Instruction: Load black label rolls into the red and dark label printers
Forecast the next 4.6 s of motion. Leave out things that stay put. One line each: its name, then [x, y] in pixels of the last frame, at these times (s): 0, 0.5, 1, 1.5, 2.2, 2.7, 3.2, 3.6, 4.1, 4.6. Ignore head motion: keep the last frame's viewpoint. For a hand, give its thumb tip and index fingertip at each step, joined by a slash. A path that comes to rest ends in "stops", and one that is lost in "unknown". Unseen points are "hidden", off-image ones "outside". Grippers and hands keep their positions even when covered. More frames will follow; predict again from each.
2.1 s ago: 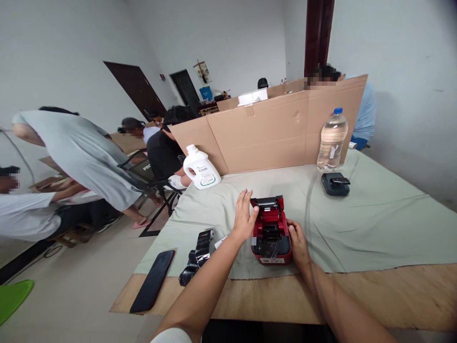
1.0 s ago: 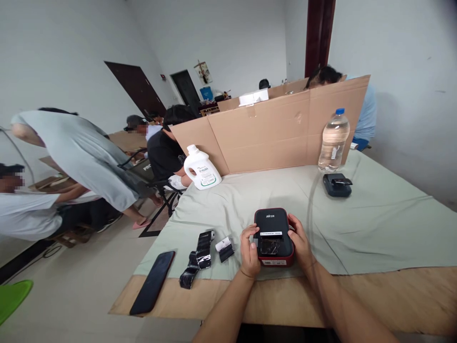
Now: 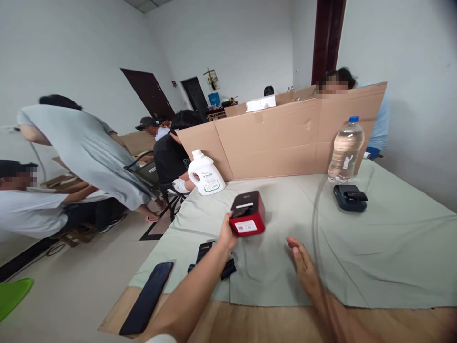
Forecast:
red and black label printer: [247, 214] [220, 197] stops
dark blue label printer: [350, 197] [350, 197] [350, 197] [347, 196] [306, 209] [272, 243] [281, 246] [281, 246] [281, 246] [286, 253]
left hand: [232, 213]/[239, 212] [207, 197]/[212, 196] [263, 225]/[265, 223] [279, 242]/[281, 247] [273, 239]/[275, 231] [265, 237]/[261, 223] [265, 234]/[265, 224] [269, 238]/[266, 224] [269, 239]/[268, 225] [272, 243]/[273, 228]
right hand: [294, 249]/[288, 240] [288, 250]/[284, 244] [288, 253]/[285, 252] [329, 201]/[353, 196] [304, 222]/[321, 207] [295, 237]/[290, 233] [279, 250]/[288, 226] [280, 249]/[289, 226] [284, 245]/[288, 226] [294, 233]/[294, 234]

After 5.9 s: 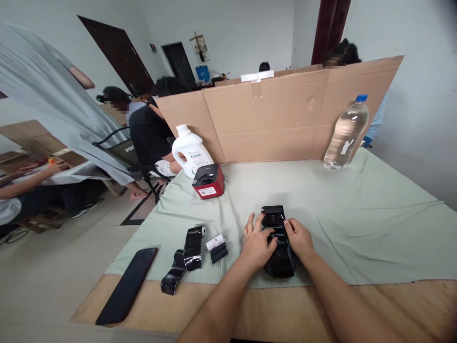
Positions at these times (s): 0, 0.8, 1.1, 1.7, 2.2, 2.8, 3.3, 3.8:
black label roll with white core: [194, 245] [194, 245] [194, 245] [194, 245] [195, 246] [212, 230] [280, 246] [278, 244]
black label roll with white core: [279, 244] [278, 246] [278, 249] [232, 262] [217, 281] stops
left hand: [274, 239]/[275, 232] [284, 250]/[274, 241] [285, 255]/[276, 241] [237, 258]/[233, 245] [192, 235]/[199, 226] [209, 232]/[213, 217] [278, 244]/[281, 231] [278, 237]/[279, 229]

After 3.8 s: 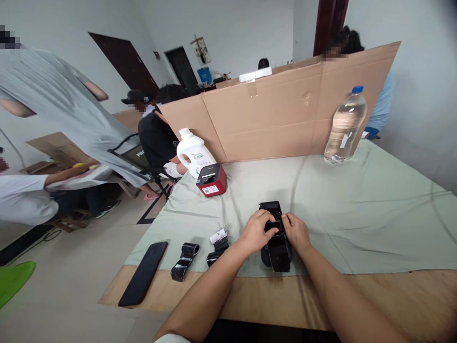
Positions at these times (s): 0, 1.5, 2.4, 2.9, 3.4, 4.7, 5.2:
red and black label printer: [211, 180] [211, 180] [211, 180] [211, 180] [211, 180] [241, 188] [275, 227]
dark blue label printer: [275, 240] [275, 247] [271, 236] [337, 184] [344, 179] stops
black label roll with white core: [275, 236] [279, 264] [276, 250] hidden hidden hidden hidden
left hand: [276, 230]/[276, 222] [273, 237]/[268, 222] [262, 226]/[257, 215] [271, 230]/[267, 231] [277, 245]/[277, 242] [246, 192]/[232, 182] [294, 254]/[269, 227]
right hand: [283, 215]/[283, 224] [273, 230]/[273, 224] [274, 221]/[273, 219] [341, 171]/[338, 177] [347, 180]/[346, 183] [274, 226]/[273, 229] unknown

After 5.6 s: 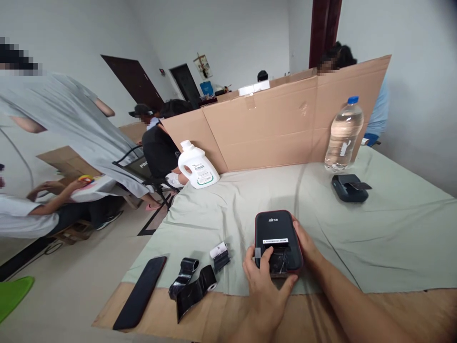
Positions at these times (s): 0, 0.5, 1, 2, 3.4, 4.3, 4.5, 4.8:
black label roll with thin core: [184, 276] [184, 276] [184, 276] [184, 276] [184, 276] [231, 300] [278, 250] [279, 245]
glossy black label roll: hidden hidden hidden [279, 244] [197, 246] [194, 259] stops
left hand: [288, 275]/[271, 251] [257, 251]/[264, 231] [259, 252]/[253, 219] [276, 238]/[283, 231] [187, 248]/[193, 241] [230, 304]/[239, 281] [271, 248]/[271, 237] [276, 244]/[277, 234]
right hand: [296, 222]/[285, 214] [289, 247]/[280, 246] [279, 260]/[280, 263] [300, 221]/[292, 224] [295, 222]/[292, 226] stops

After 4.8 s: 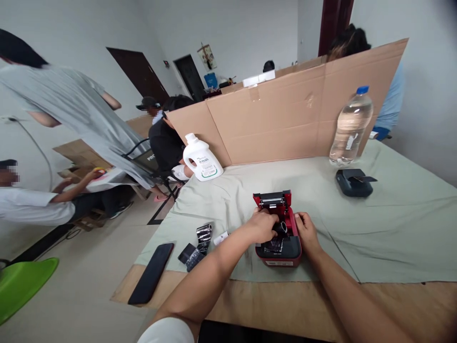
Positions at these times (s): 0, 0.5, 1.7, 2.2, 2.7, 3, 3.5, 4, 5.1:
black label roll with thin core: [279, 235] [275, 237] [200, 263] [218, 240] stops
black label roll with white core: hidden hidden hidden [202, 275] [204, 275] [238, 281] [276, 240] [277, 237] [282, 242]
left hand: [277, 234]/[278, 225] [277, 236]/[278, 230] [186, 254]/[185, 252] [196, 282]/[198, 285] [202, 284]/[210, 266] [232, 278]/[238, 261] [273, 231]/[275, 221] [278, 230]/[275, 222] [275, 227]/[281, 227]

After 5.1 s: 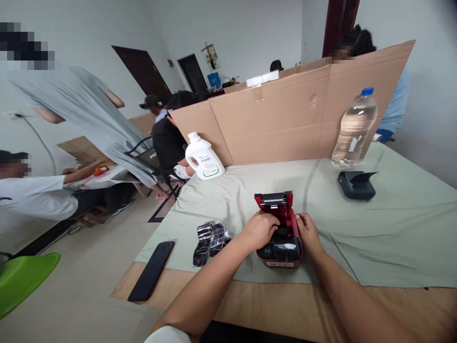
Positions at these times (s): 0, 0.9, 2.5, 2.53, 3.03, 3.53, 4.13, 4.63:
red and black label printer: [280, 237] [277, 234] [282, 230] [283, 230] [225, 183] [218, 184] stops
left hand: [276, 227]/[282, 227] [253, 239]/[265, 226] [265, 236]/[264, 214] [265, 236]/[264, 214] [214, 181]/[219, 180] [200, 180]/[202, 179] [261, 215]/[266, 217] [271, 216]/[271, 218]
right hand: [296, 214]/[295, 218] [306, 220]/[294, 211] [306, 218]/[300, 215] [307, 218]/[300, 214] [286, 224]/[283, 224] [283, 226]/[281, 228] [307, 220]/[309, 215] [341, 188]/[358, 178]

